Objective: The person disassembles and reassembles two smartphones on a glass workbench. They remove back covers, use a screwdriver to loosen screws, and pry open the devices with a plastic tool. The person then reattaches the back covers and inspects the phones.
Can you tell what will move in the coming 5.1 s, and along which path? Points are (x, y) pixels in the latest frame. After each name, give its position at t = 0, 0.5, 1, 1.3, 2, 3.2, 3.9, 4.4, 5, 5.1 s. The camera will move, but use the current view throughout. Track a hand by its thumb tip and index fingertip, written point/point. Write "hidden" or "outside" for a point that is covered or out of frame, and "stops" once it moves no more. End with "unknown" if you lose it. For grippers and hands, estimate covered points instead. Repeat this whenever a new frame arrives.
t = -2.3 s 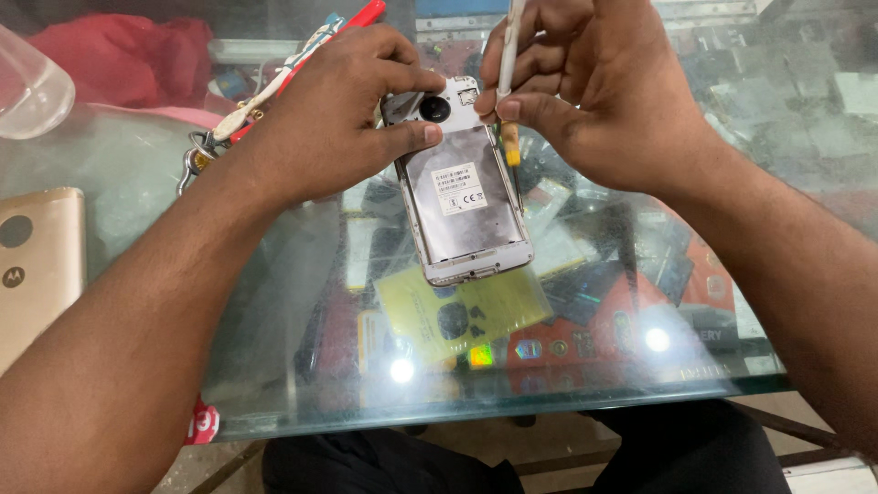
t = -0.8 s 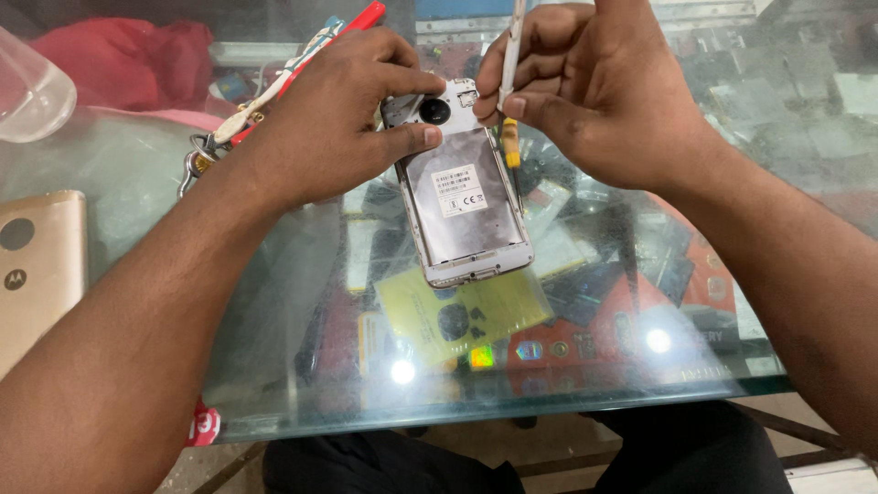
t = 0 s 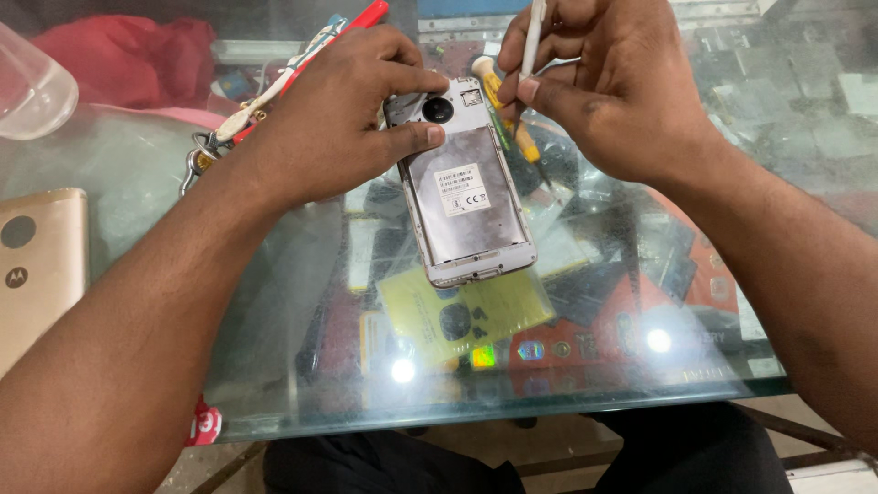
white-handled screwdriver: (531, 48) (532, 46) (533, 48) (541, 40) (541, 34) (544, 35) (573, 6) (570, 1) (564, 14) (568, 11)
gold phone back cover: (36, 277) (36, 277) (36, 277) (36, 277) (36, 277) (25, 309) (220, 249) (258, 348) (254, 337) (260, 327)
left hand: (439, 145)/(446, 87) (440, 144)/(445, 86) (440, 143)/(444, 86) (446, 144)/(455, 86) (461, 144)/(443, 124) (112, 360)/(88, 364) (283, 432)/(271, 439) (242, 400)/(227, 392) (289, 490)/(152, 418) (300, 467)/(159, 399)
right hand: (525, 76)/(526, 29) (510, 76)/(524, 16) (516, 77)/(525, 16) (524, 69)/(544, 5) (526, 61)/(541, 41) (496, 12)/(509, 19) (522, 33)/(539, 8) (526, 39)/(555, 16) (530, 49)/(544, 27) (525, 43)/(543, 25)

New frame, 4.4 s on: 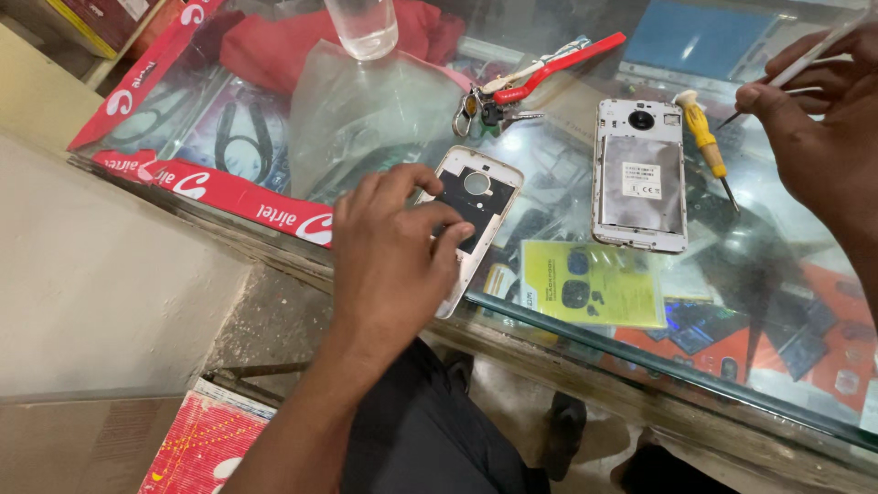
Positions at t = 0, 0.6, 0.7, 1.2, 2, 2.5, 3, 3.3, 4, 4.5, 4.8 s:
gold phone back cover: (466, 224) (457, 222) (463, 217) (459, 206) (459, 206) (459, 206) (453, 197) (425, 180) (401, 153) (395, 139) (395, 139)
bunch of keys: (486, 113) (486, 113) (486, 113) (484, 99) (371, 55) (267, 101) (263, 114) stops
white and blue toothbrush: (538, 65) (538, 65) (538, 65) (538, 65) (428, 63) (414, 69) stops
left hand: (471, 235)/(462, 228) (466, 307)/(421, 223) (479, 296)/(429, 214) (468, 76)/(446, 75) outside (281, 89)/(259, 60) (489, 272)/(450, 204) (462, 251)/(422, 199) (431, 215)/(397, 169) (516, 199)/(503, 151) (689, 149)/(715, 69)
right hand: (748, 83)/(782, 71) (746, 92)/(766, 79) (744, 87)/(766, 77) (744, 83)/(780, 72) (748, 90)/(785, 67) (754, 93)/(784, 76) (761, 98)/(786, 80) (761, 100)/(781, 89) (760, 98)/(782, 89) (763, 92)/(799, 76) (763, 108)/(865, 45)

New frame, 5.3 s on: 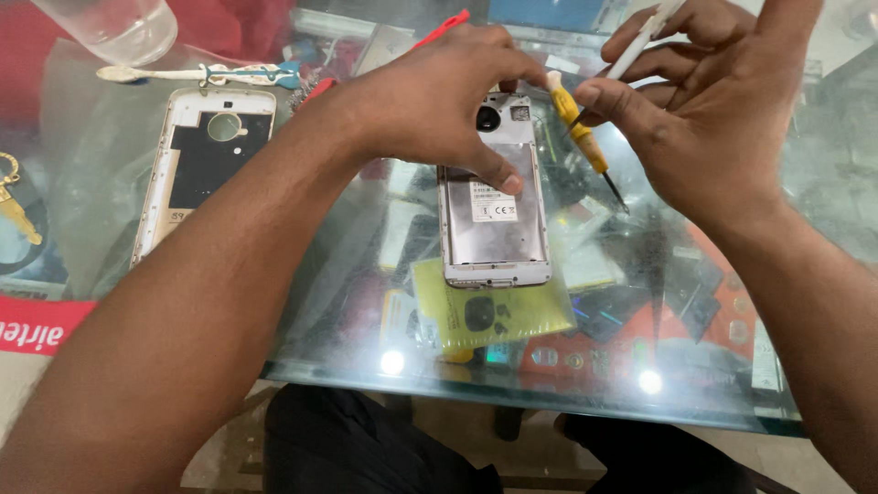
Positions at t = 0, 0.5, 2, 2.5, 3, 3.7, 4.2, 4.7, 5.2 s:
white-handled screwdriver: (631, 52) (617, 56) (598, 79) (584, 87) (582, 86) (588, 88) stops
smartphone with exposed battery: (492, 191) (491, 193) (503, 219) stops
left hand: (514, 193)/(554, 73) (512, 192)/(525, 90) (525, 202)/(543, 126) (525, 200)/(524, 131) (525, 202)/(537, 142) (526, 203)/(531, 141) (524, 204)/(538, 137) (523, 204)/(543, 132) (519, 203)/(527, 132)
right hand: (608, 89)/outside (592, 92)/outside (570, 115)/(652, 21) (580, 126)/(658, 6) (564, 120)/(635, 19) (564, 129)/(608, 90) (559, 128)/(603, 80) (573, 126)/(599, 85) (569, 130)/(588, 104)

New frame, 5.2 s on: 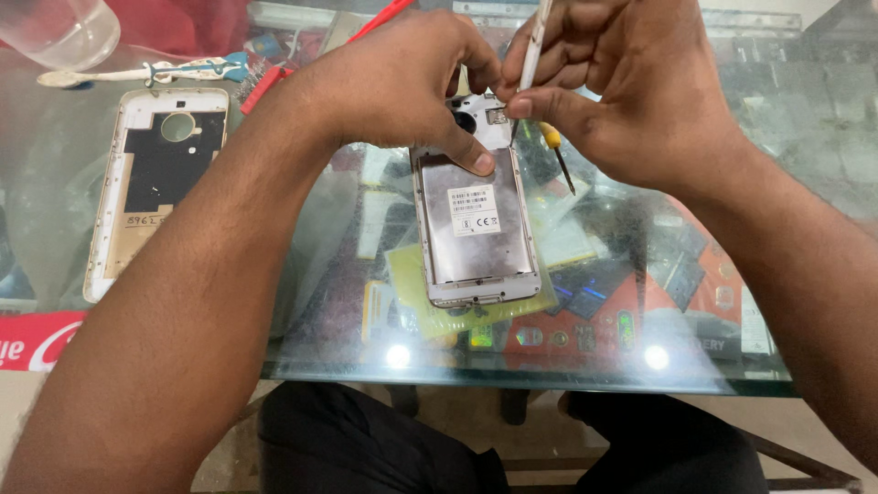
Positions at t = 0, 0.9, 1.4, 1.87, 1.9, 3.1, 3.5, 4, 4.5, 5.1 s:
white-handled screwdriver: (532, 55) (554, 28) (524, 53) (529, 57) (530, 58) (528, 54) (540, 49) (538, 67) (535, 115) (517, 134)
left hand: (479, 180)/(482, 107) (481, 180)/(498, 93) (482, 182)/(501, 109) (481, 178)/(482, 110) (481, 179)/(487, 108) (485, 181)/(495, 102) (484, 183)/(498, 111) (481, 177)/(499, 96) stops
right hand: (516, 98)/(529, 68) (540, 60)/(571, 40) (500, 112)/(545, 48) (498, 117)/outside (498, 116)/outside (505, 107)/outside (517, 103)/outside (561, 14)/(592, 26) (544, 98)/(571, 86) (526, 117)/(547, 94)

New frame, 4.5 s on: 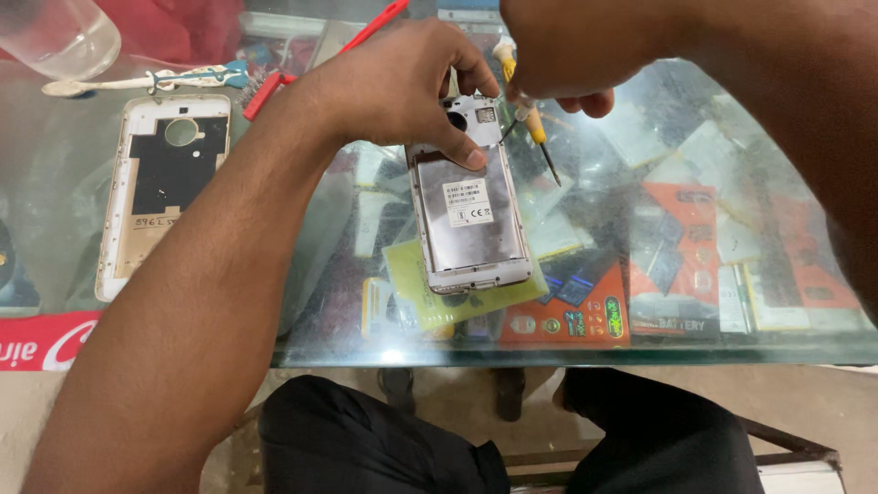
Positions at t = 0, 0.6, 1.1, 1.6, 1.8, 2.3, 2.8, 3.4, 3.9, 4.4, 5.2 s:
white-handled screwdriver: (521, 113) (505, 131) (505, 134) (506, 134) (504, 134) (509, 127) (507, 129) (511, 125) (534, 108) (563, 88) (597, 106)
left hand: (474, 174)/(488, 95) (471, 175)/(485, 98) (469, 174)/(483, 105) (466, 174)/(475, 111) (475, 173)/(490, 92) (471, 173)/(482, 98) stops
right hand: (528, 97)/(553, 85) (513, 115)/(531, 92) (534, 108)/(536, 91) (533, 111)/(530, 92) (538, 104)/(532, 82) (531, 107)/(520, 85) (502, 86)/(503, 66) (520, 105)/(489, 62) (517, 116)/(489, 64) (556, 117)/(552, 87) (578, 130)/(574, 106)

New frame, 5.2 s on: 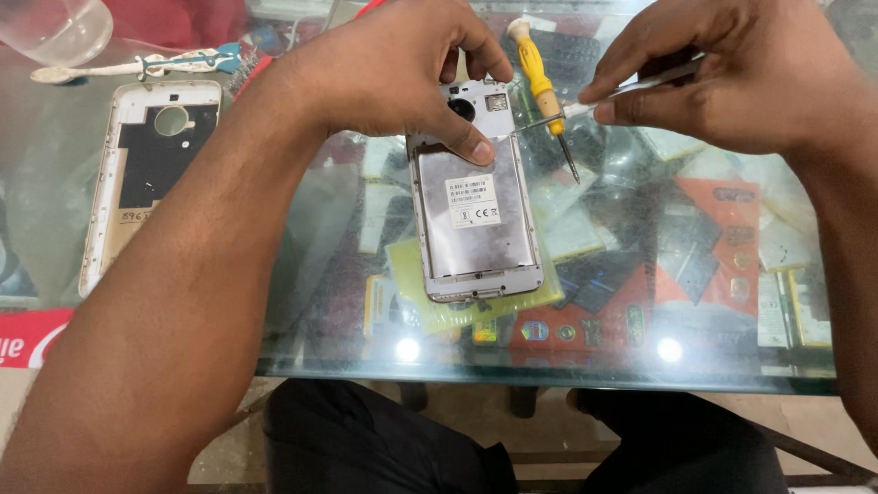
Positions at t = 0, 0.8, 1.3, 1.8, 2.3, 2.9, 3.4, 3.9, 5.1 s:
left hand: (480, 170)/(494, 83) (482, 168)/(497, 77) (483, 168)/(494, 80) (480, 169)/(494, 80) (481, 168)/(495, 80) (480, 168)/(496, 80) (481, 170)/(496, 78) (482, 169)/(496, 77) (487, 176)/(506, 119)

